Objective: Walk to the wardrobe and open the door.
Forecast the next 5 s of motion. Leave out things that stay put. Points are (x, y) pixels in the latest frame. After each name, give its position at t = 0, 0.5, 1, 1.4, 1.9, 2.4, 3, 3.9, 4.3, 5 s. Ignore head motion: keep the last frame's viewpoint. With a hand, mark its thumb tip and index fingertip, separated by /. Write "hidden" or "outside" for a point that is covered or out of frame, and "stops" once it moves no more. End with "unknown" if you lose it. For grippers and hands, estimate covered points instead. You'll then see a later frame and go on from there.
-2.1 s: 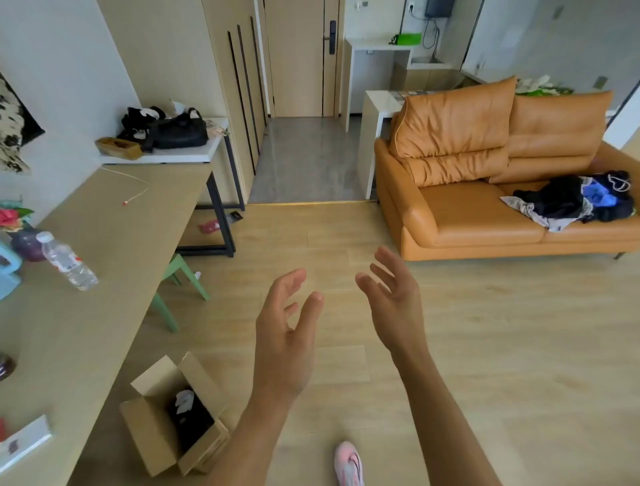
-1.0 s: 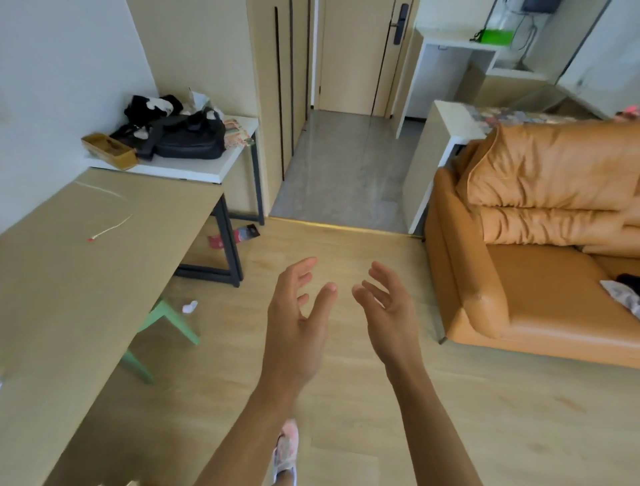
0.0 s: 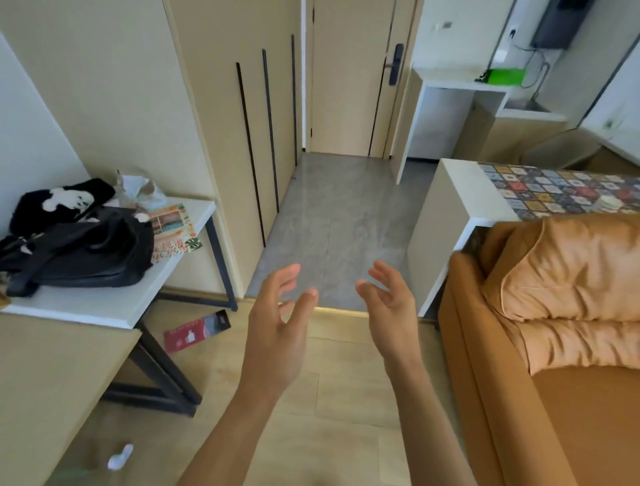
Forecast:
wooden wardrobe door with black handle: (278, 80) (278, 80) (278, 80) (278, 80) (278, 80) (278, 80) (278, 80) (265, 49) (284, 51) (310, 46)
left hand: (314, 286)/(304, 262) (325, 179)/(321, 169) (335, 143)/(333, 137) (332, 100)/(329, 96) (322, 84)/(319, 82) (313, 69)/(311, 66) (298, 49)/(293, 48) (288, 41)/(283, 40) (303, 31)/(295, 28) (331, 32)/(330, 25)
right hand: (361, 281)/(373, 259) (351, 192)/(359, 178) (352, 155)/(362, 147) (349, 111)/(355, 105) (338, 100)/(341, 94) (327, 84)/(328, 80) (294, 58)/(290, 56) (274, 60)/(268, 55) (299, 58)/(299, 56) (331, 53)/(331, 49)

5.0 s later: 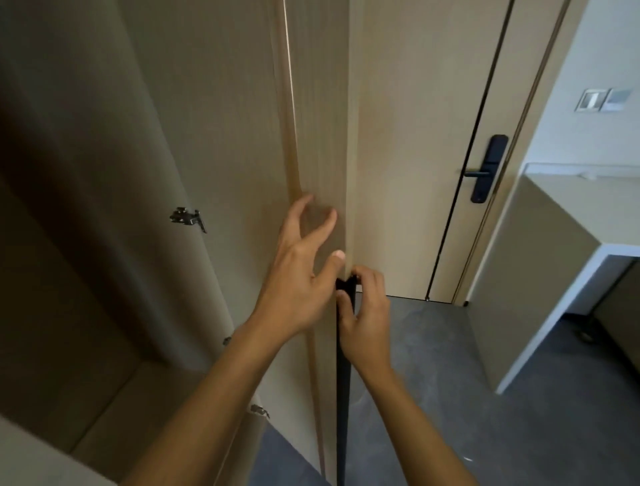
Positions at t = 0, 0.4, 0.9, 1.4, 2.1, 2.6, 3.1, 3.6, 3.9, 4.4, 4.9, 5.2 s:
wooden wardrobe door with black handle: (275, 230) (284, 205) (290, 189) (293, 178) (299, 176) (299, 176) (299, 176) hidden hidden hidden hidden hidden
left hand: (338, 250)/(332, 210) (367, 216)/(365, 173) (358, 200)/(364, 165) (350, 195)/(351, 161) (259, 239)/(249, 207) outside outside outside unknown
right hand: (342, 291)/(344, 276) (373, 245)/(378, 227) (378, 222)/(381, 204) (353, 253)/(366, 211) (265, 311)/(266, 270) (126, 426)/(124, 356) (36, 466)/(25, 404) outside outside unknown

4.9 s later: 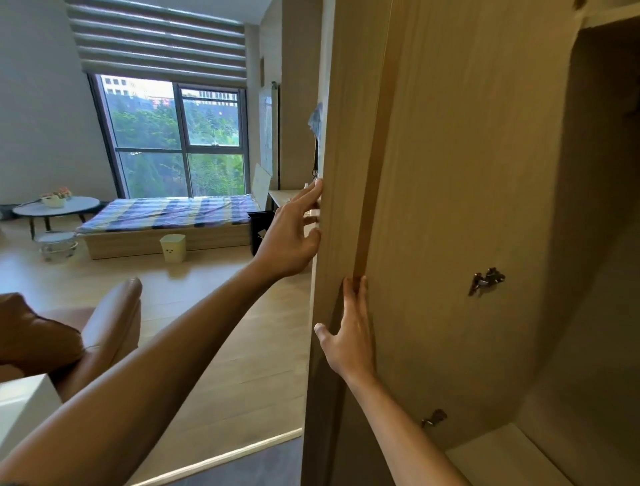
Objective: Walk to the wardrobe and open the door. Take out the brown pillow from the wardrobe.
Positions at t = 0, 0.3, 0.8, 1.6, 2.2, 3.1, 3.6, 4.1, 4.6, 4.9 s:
plain wooden wardrobe door: (405, 251) (394, 244) (384, 243) outside stops
left hand: (317, 226)/(323, 177) (314, 220)/(313, 172) (312, 218)/(311, 168) outside/(630, 91) outside unknown
right hand: (313, 317)/(350, 275) (312, 309)/(341, 265) (308, 301)/(338, 263) outside unknown

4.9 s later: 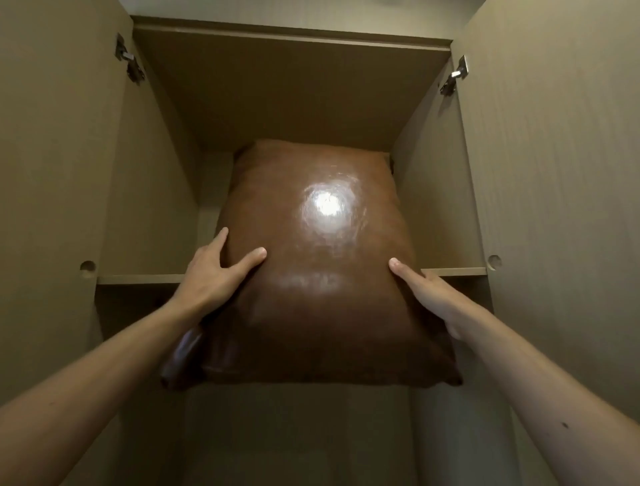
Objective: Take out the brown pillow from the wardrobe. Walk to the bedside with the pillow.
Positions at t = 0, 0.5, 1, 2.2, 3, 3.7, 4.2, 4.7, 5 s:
brown leather pillow: (318, 273) (323, 289) (362, 317) hidden hidden hidden hidden hidden hidden
left hand: (264, 247)/(225, 227) (263, 270)/(214, 241) (271, 314)/(236, 290) unknown
right hand: (386, 257)/(403, 278) (364, 267)/(388, 277) (376, 299)/(397, 275) unknown

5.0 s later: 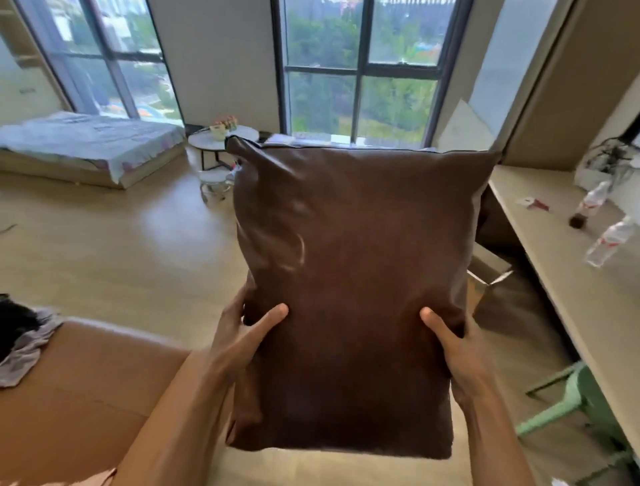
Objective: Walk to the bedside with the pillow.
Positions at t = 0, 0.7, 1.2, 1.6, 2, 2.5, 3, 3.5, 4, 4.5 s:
brown leather pillow: (352, 299) (319, 162) (272, 130) (211, 114) (159, 103) (122, 90) (86, 83) (49, 77) (12, 76) outside
left hand: (285, 314)/(277, 283) (283, 161)/(275, 154) (246, 129)/(235, 126) (191, 119)/(179, 119) (135, 104)/(125, 108) (101, 88)/(87, 91) (66, 80)/(54, 85) (28, 74)/(17, 71) outside outside
right hand: (424, 313)/(432, 295) (354, 164)/(366, 166) (297, 131)/(301, 130) (237, 111)/(238, 113) (184, 97)/(186, 103) (146, 87)/(147, 91) (108, 83)/(110, 86) (76, 81)/(78, 82) (35, 76)/(39, 79) (11, 75)/(15, 78)

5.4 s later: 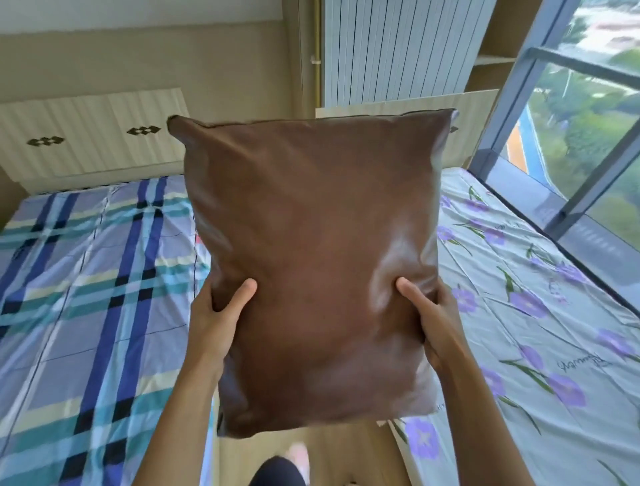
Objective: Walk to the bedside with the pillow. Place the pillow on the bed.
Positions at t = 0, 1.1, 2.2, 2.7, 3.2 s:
brown leather pillow: (320, 269) (357, 123) (397, 165) (403, 172) (401, 175)
left hand: (252, 279)/(235, 260) (331, 108)/(327, 110) (400, 141)/(398, 149) (407, 157)/(405, 158) (395, 171)/(400, 164)
right hand: (395, 283)/(401, 269) (387, 136)/(393, 140) (409, 173)/(416, 185) (410, 174)/(419, 183) (399, 180)/(415, 185)

